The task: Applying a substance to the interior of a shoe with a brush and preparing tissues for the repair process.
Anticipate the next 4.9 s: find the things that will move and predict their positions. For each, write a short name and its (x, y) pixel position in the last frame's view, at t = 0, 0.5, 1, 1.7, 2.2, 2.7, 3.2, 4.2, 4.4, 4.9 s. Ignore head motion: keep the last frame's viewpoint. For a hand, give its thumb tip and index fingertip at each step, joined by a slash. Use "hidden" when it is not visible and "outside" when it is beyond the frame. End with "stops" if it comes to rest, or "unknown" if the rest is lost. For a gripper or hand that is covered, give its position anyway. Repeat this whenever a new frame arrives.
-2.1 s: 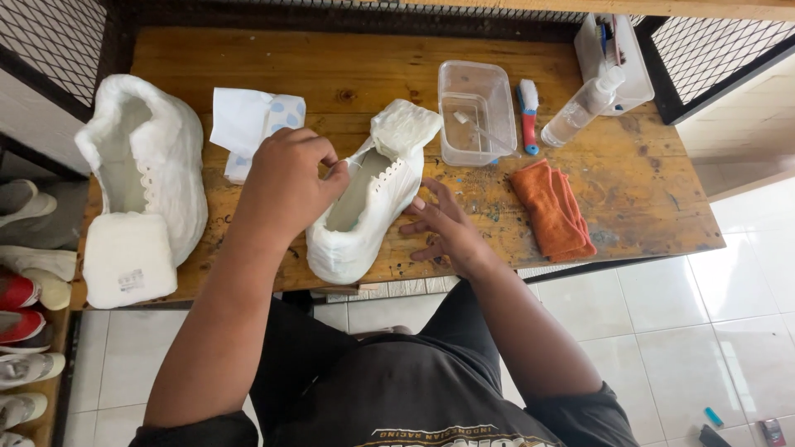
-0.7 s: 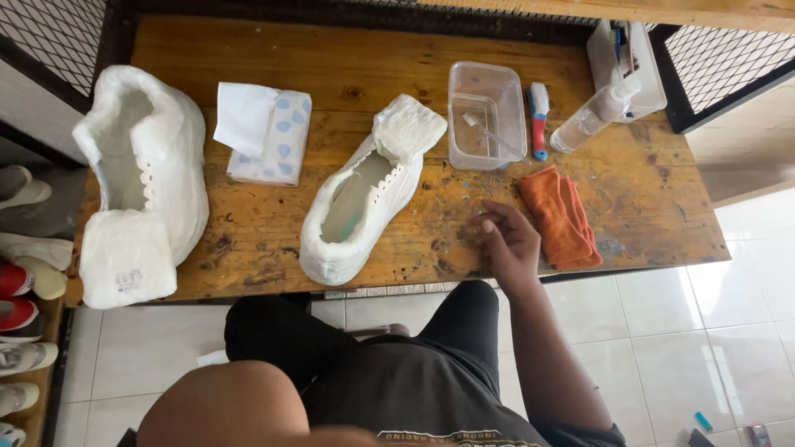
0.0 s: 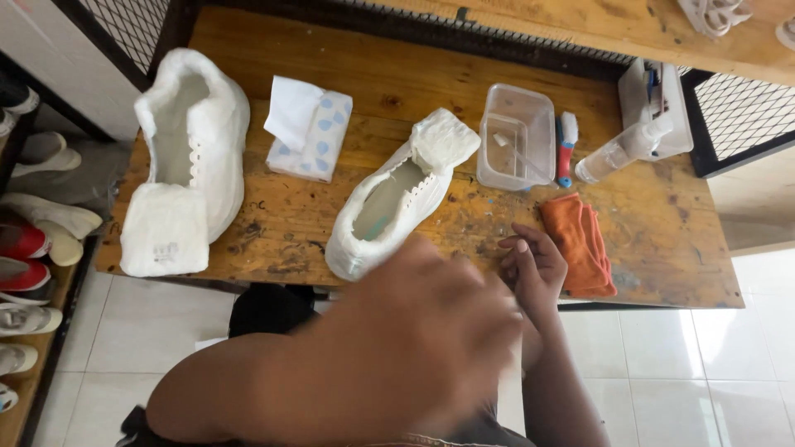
white tissue sheet: (292, 112) (297, 107) (300, 97) (287, 25) (449, 222) (460, 337) (451, 347) (474, 336) (471, 330) (461, 313)
left hand: (503, 349)/(503, 333) (303, 109)/(266, 123) (280, 69)/(261, 84) outside (378, 272)/(423, 252) (454, 310)/(474, 309) (449, 318)/(461, 318) (467, 299)/(459, 311) (461, 298)/(466, 292) (440, 296)/(438, 302)
right hand: (521, 241)/(516, 228) (515, 242)/(510, 231) (515, 242)/(511, 231) (521, 243)/(515, 232) (526, 266)/(523, 244) (541, 365)/(510, 288) (508, 348)/(490, 331) (515, 344)/(512, 357) (521, 336)/(516, 339) (505, 326)/(505, 323)

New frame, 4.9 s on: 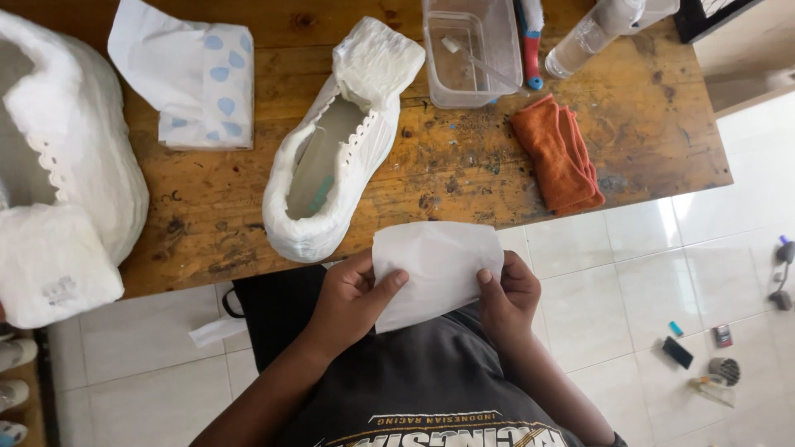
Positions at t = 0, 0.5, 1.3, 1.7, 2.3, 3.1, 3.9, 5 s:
white tissue sheet: (436, 269) (448, 265) (444, 288) (448, 292) (441, 300) (436, 268) (429, 266) (471, 264)
left hand: (407, 266)/(406, 270) (405, 271)/(410, 264) (408, 266)/(417, 276) (412, 269)/(430, 286) (403, 264)/(421, 276) (397, 274)/(401, 256) (372, 272)/(386, 259) (424, 285)/(420, 280)
right hand: (486, 268)/(486, 264) (492, 270)/(490, 261) (536, 306)/(497, 305) (537, 295)/(486, 309) (492, 297)/(477, 292) (489, 269)/(479, 266) (466, 250)/(465, 238) (527, 254)/(528, 239)

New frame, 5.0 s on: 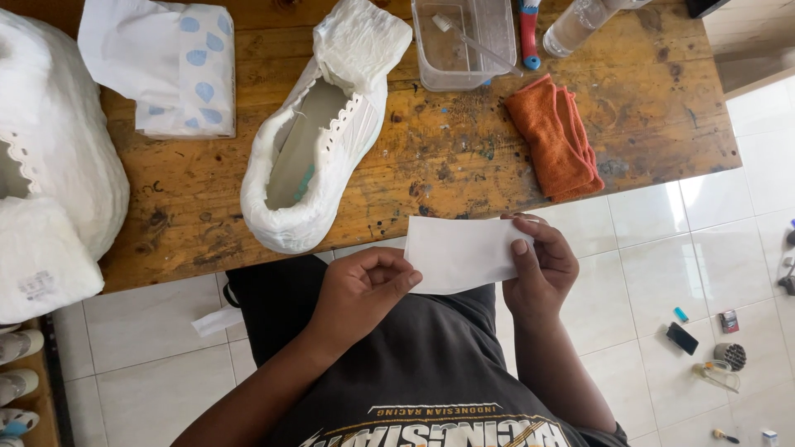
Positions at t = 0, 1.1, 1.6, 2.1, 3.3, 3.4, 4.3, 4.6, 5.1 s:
white tissue sheet: (462, 253) (463, 251) (454, 250) (456, 256) (461, 261) (461, 265) (450, 264) (454, 264) (451, 288)
left hand: (413, 276)/(410, 271) (415, 277)/(417, 270) (401, 272)/(405, 269) (403, 263)/(408, 259) (412, 259)/(425, 243) (417, 256)/(428, 241) (409, 257)/(430, 249) (410, 275)/(436, 280) (403, 281)/(425, 291)
right hand: (521, 242)/(522, 226) (529, 243)/(523, 222) (503, 278)/(522, 212) (481, 280)/(508, 240) (498, 309)/(496, 299) (499, 310)/(495, 301) (517, 309)/(491, 292) (497, 285)/(498, 255) (476, 283)/(475, 275)

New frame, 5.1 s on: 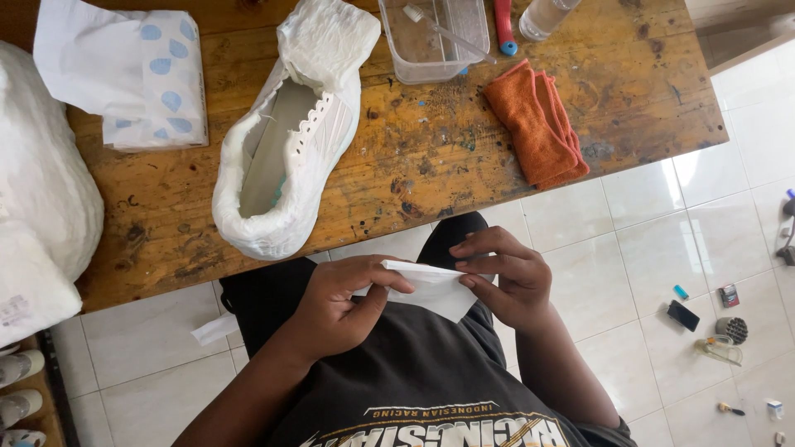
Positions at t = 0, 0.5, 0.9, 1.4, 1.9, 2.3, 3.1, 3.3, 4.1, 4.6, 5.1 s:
white tissue sheet: (435, 286) (427, 284) (427, 284) (432, 281) (405, 276) (384, 226) (350, 156) (349, 152) (353, 135) (377, 175) (354, 165)
left hand: (385, 282)/(407, 291) (401, 284)/(393, 233) (406, 265)/(419, 257) (408, 271)/(414, 255) (366, 271)/(377, 257) (342, 274)/(339, 268) (324, 222)/(314, 250) (316, 211)/(306, 238) (329, 203)/(327, 212) (322, 207)/(317, 217) (300, 195)/(294, 215)
right hand: (461, 278)/(459, 270) (464, 279)/(460, 274) (466, 280)/(462, 277) (471, 278)/(466, 274) (442, 263)/(442, 250) (422, 194)/(420, 183) (364, 119)/(359, 110) (365, 114)/(362, 108) (400, 110)/(399, 97) (406, 107)/(406, 79) (387, 149)/(368, 85)

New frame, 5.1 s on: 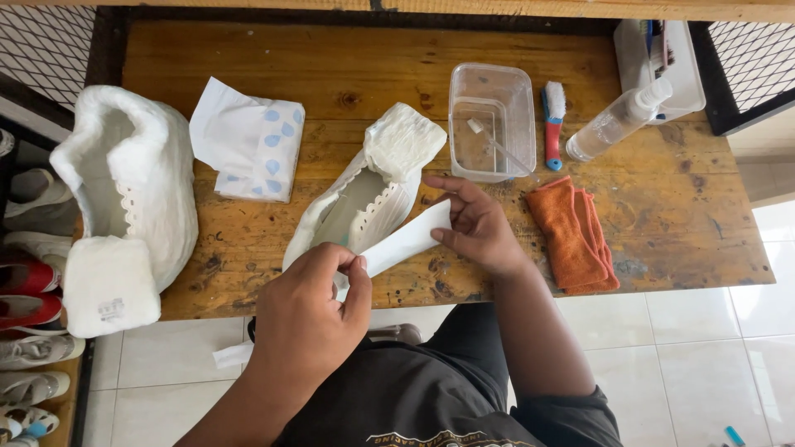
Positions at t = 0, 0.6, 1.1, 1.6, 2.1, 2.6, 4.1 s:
white tissue sheet: (402, 243) (408, 232) (407, 220) (402, 220) (399, 223) (397, 222) (390, 224)
left hand: (355, 263)/(347, 278) (366, 270)/(352, 287) (376, 265)/(361, 285) (383, 261)/(368, 283) (376, 257)/(360, 279) (372, 254)/(356, 273) (363, 249)/(347, 268)
right hand: (432, 233)/(426, 179) (431, 203)/(441, 184) (428, 196)/(429, 191) (419, 192)/(413, 179) (417, 191)/(411, 178) (416, 190)/(411, 176) (409, 203)/(410, 180)

